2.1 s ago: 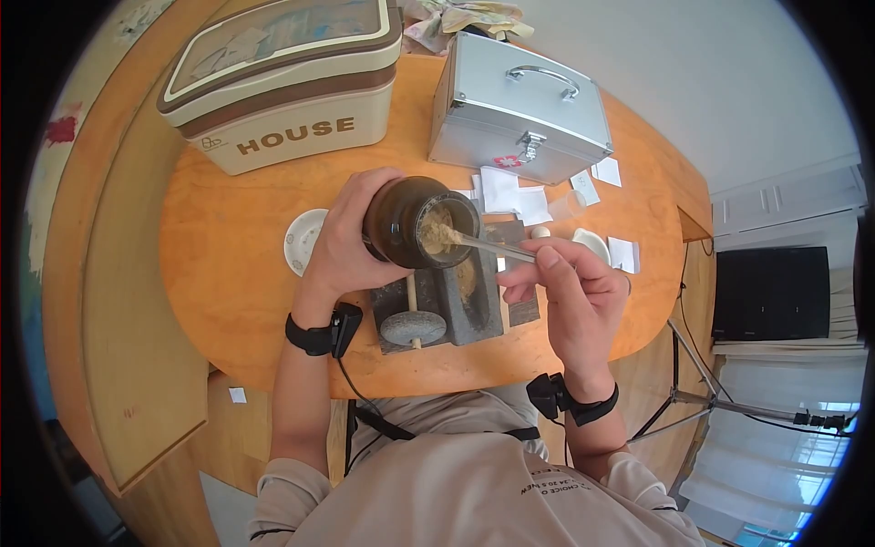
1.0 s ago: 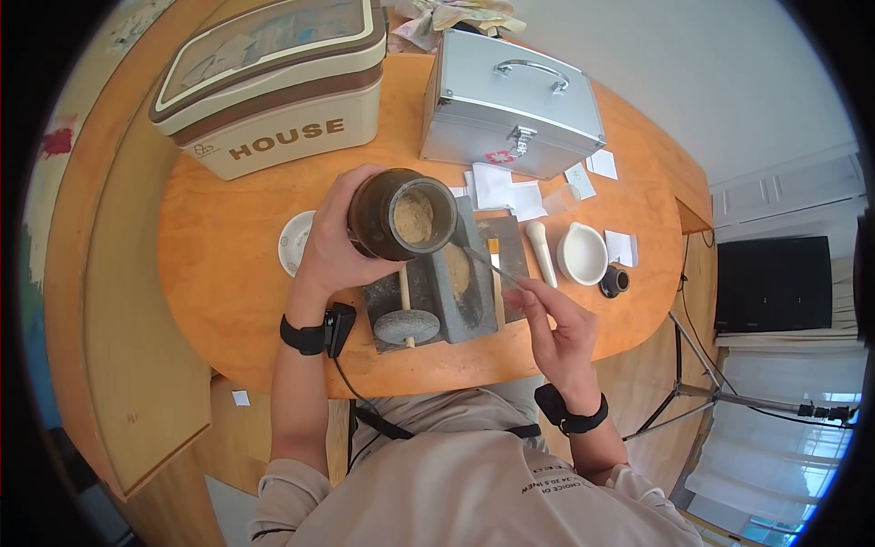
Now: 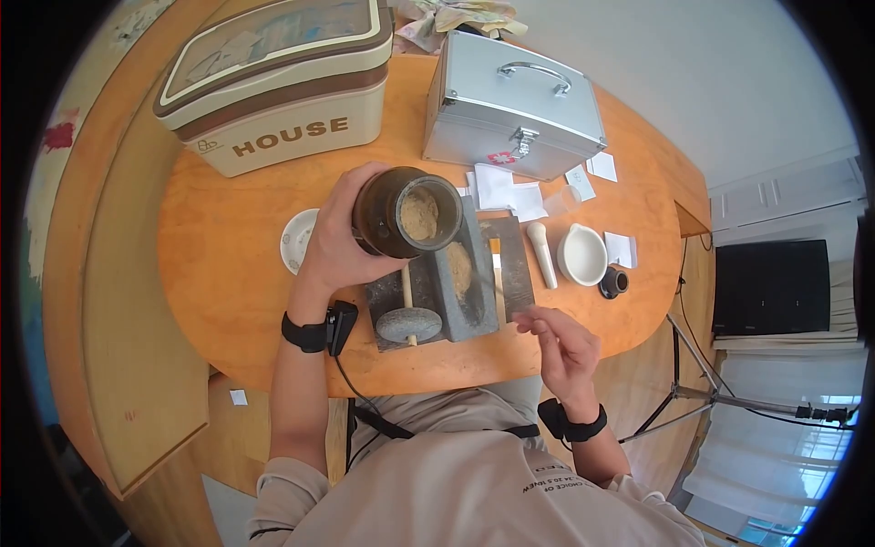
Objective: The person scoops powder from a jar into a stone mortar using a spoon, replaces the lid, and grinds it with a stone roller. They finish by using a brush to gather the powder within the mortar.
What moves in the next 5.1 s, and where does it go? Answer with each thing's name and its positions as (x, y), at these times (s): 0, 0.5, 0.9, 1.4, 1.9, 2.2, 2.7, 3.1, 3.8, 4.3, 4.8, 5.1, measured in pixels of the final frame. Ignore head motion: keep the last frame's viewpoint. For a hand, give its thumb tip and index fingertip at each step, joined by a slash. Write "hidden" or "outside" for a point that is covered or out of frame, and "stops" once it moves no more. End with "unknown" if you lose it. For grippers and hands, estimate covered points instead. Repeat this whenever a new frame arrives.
brown glass jar: (404, 212) (405, 212) (399, 213) (271, 261) (326, 415) (413, 449) (611, 384) (608, 335) (608, 330) (628, 331) (627, 332) (615, 325)
metal spoon: (498, 291) (506, 303) (532, 284) (467, 317) (326, 235) (325, 228) stops
brown glass stopper lid: (614, 282) (614, 282) (614, 282) (614, 282) (614, 282) (614, 282) (614, 282) (618, 283) (625, 294) (653, 317) (695, 335) (664, 329)
right hand: (541, 319)/(532, 304) (548, 323)/(536, 308) (570, 308)/(556, 294) (531, 331)/(504, 320) (323, 218)/(312, 220) (415, 186)/(401, 168) (632, 291)/(647, 270) (603, 295)/(635, 266) (610, 299)/(615, 280) (657, 307)/(632, 293) (664, 335)/(677, 292) (627, 336)/(645, 286)

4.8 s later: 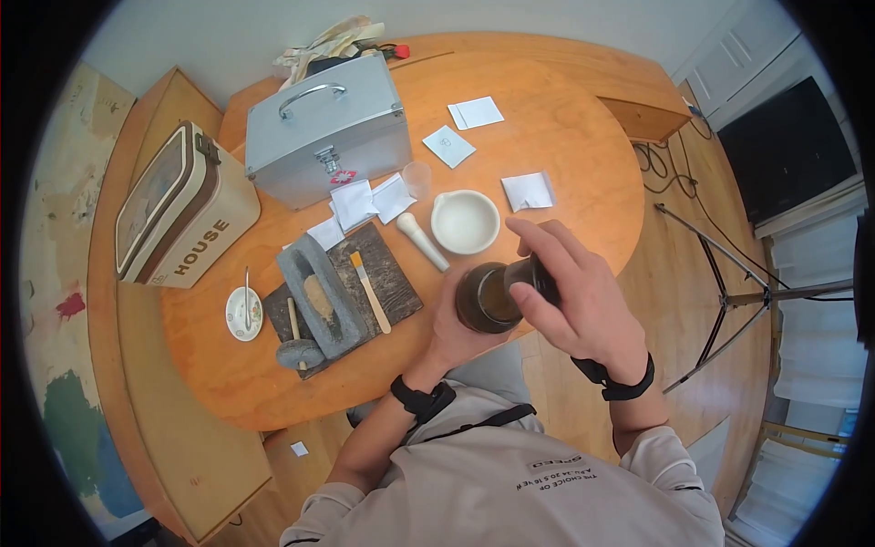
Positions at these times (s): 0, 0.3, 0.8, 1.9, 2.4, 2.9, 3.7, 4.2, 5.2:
brown glass jar: (487, 298) (478, 297) (479, 300) (580, 157) (543, 119) stops
brown glass stopper lid: (530, 282) (485, 292) (480, 302) (613, 126) (566, 82) stops
stone roller wheel with wooden axle: (299, 353) (299, 353) (299, 353) (299, 353) (299, 353) (309, 350) (329, 385) (326, 313) (306, 278)
left hand: (519, 323)/(481, 263) (515, 324)/(479, 262) (511, 319)/(479, 263) (315, 415)/(313, 401) (270, 349)/(264, 340) (289, 324)/(295, 312) (284, 385)/(284, 374) (293, 332)/(290, 325) (282, 295)/(284, 298)
right hand: (514, 292)/(515, 225) (473, 306)/(473, 237) (468, 305)/(456, 252) (585, 125)/(599, 114) (545, 93)/(568, 77) (415, 359)/(402, 351) (337, 397)/(338, 401) (329, 312)/(336, 313) (320, 266)/(330, 268)

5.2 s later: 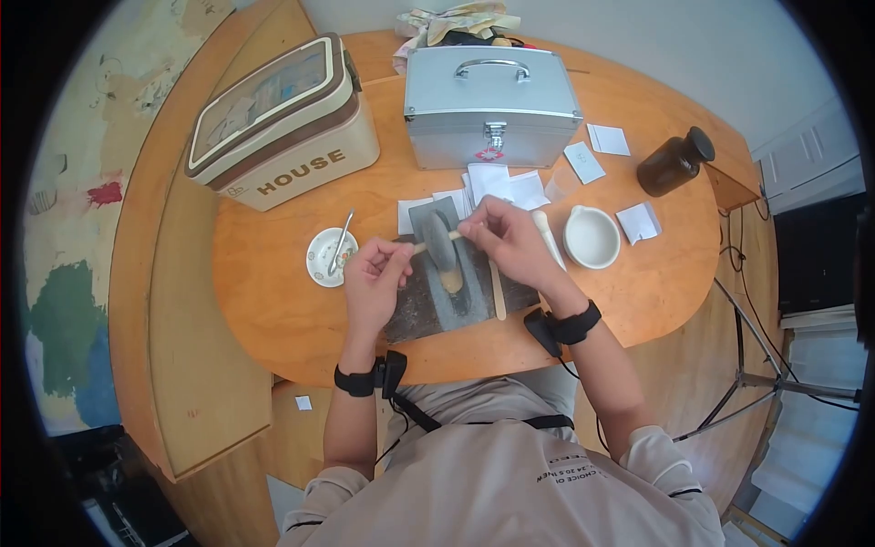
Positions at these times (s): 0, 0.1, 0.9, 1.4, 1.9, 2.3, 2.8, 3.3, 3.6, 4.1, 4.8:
stone roller wheel with wooden axle: (437, 242) (448, 266) (448, 253) (457, 273) (462, 274) (458, 278) (454, 257) (448, 240) (457, 274) (453, 257) (460, 276)
left hand: (409, 251)/(409, 256) (414, 270)/(414, 274) (413, 257)/(410, 266) (415, 268)/(413, 275) (418, 268)/(415, 275) (413, 273)/(411, 282) (410, 256)/(407, 264) (407, 244)/(405, 252) (414, 269)/(411, 276) (412, 259)/(410, 265) (416, 268)/(415, 275)
right hand: (466, 235)/(475, 241) (471, 250)/(480, 255) (474, 243)/(481, 251) (478, 253)/(487, 260) (485, 255)/(493, 263) (481, 262)/(485, 265) (475, 242)/(481, 250) (470, 229)/(475, 235) (480, 256)/(485, 262) (477, 244)/(482, 251) (483, 255)/(489, 261)

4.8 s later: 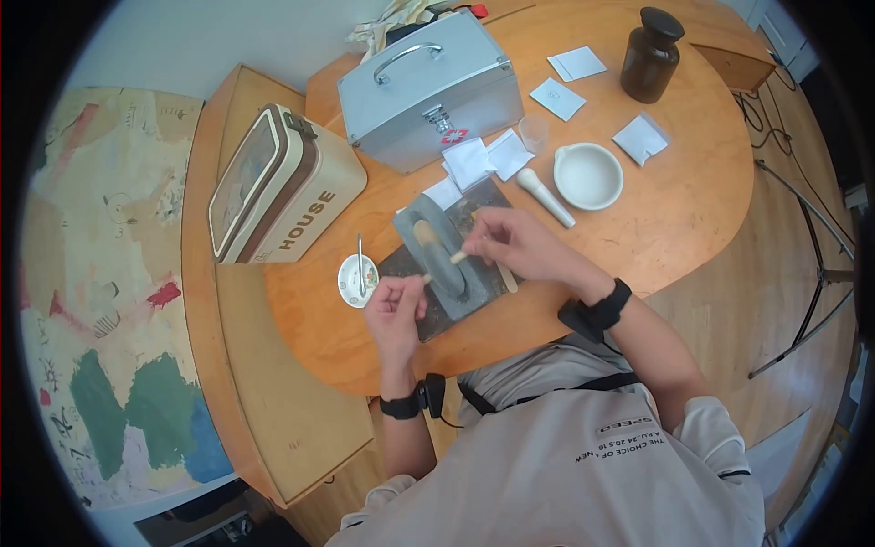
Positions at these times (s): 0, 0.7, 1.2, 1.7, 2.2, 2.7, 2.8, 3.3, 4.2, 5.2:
stone roller wheel with wooden axle: (444, 268) (430, 245) (443, 269) (437, 252) (427, 246) (437, 258) (425, 241) (444, 268) (424, 236) (442, 263)
left hand: (411, 272)/(413, 278) (405, 260)/(407, 266) (414, 274)/(414, 279) (410, 262)/(411, 267) (406, 263)/(408, 267) (409, 267)/(412, 271) (405, 261)/(408, 264) (413, 273)/(415, 275) (401, 253)/(403, 258) (411, 270)/(412, 274)
right hand: (462, 240)/(473, 243) (455, 233)/(466, 235) (462, 240)/(471, 243) (459, 234)/(466, 234) (456, 233)/(467, 234) (460, 237)/(472, 237) (453, 230)/(465, 231) (468, 242)/(478, 245) (453, 223)/(460, 224) (463, 240)/(472, 244)

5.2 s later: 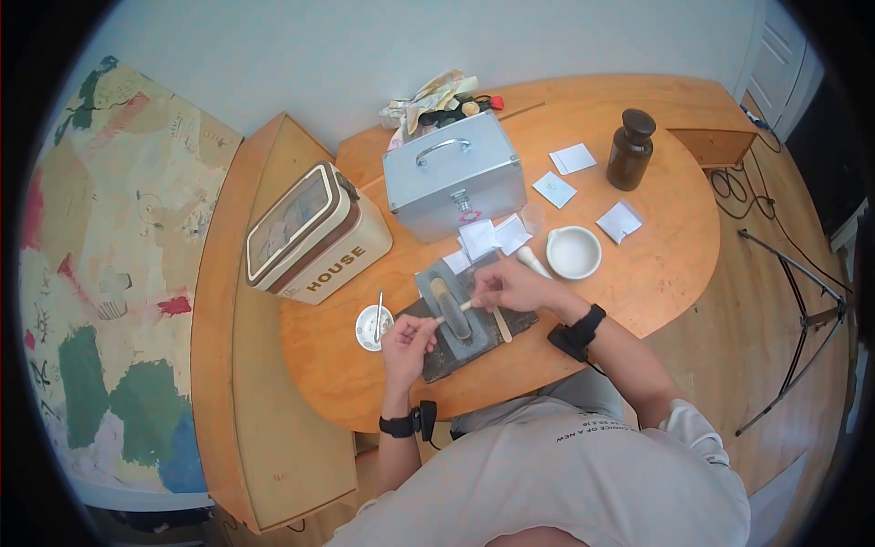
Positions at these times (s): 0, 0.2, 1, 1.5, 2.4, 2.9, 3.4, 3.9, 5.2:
stone roller wheel with wooden axle: (454, 313) (440, 291) (444, 296) (452, 312) (437, 290) (454, 316) (438, 291) (450, 316) (453, 314)
right hand: (472, 296)/(479, 300) (465, 280)/(471, 285) (466, 286)/(473, 286) (471, 295)/(479, 297) (459, 283)/(465, 286) (476, 297)/(483, 298) (464, 285)/(467, 289) (463, 299)/(471, 300) (470, 294)/(474, 297)

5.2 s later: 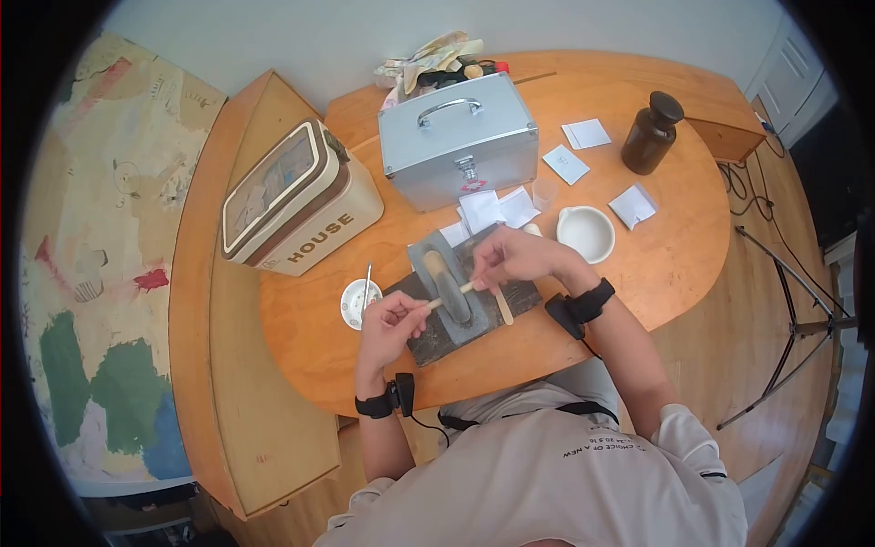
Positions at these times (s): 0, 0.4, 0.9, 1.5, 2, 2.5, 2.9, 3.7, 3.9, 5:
stone roller wheel with wooden axle: (453, 295) (439, 270) (452, 300) (451, 297) (434, 266) (451, 298) (437, 268) (450, 293) (443, 280) (443, 283)
right hand: (474, 274)/(477, 277) (468, 270)/(472, 273) (472, 277)/(478, 280) (473, 280)/(478, 284) (460, 263)/(468, 270) (474, 276)/(478, 281) (471, 265)/(468, 269) (474, 282)/(478, 285) (469, 272)/(473, 273) (473, 269)/(488, 263)

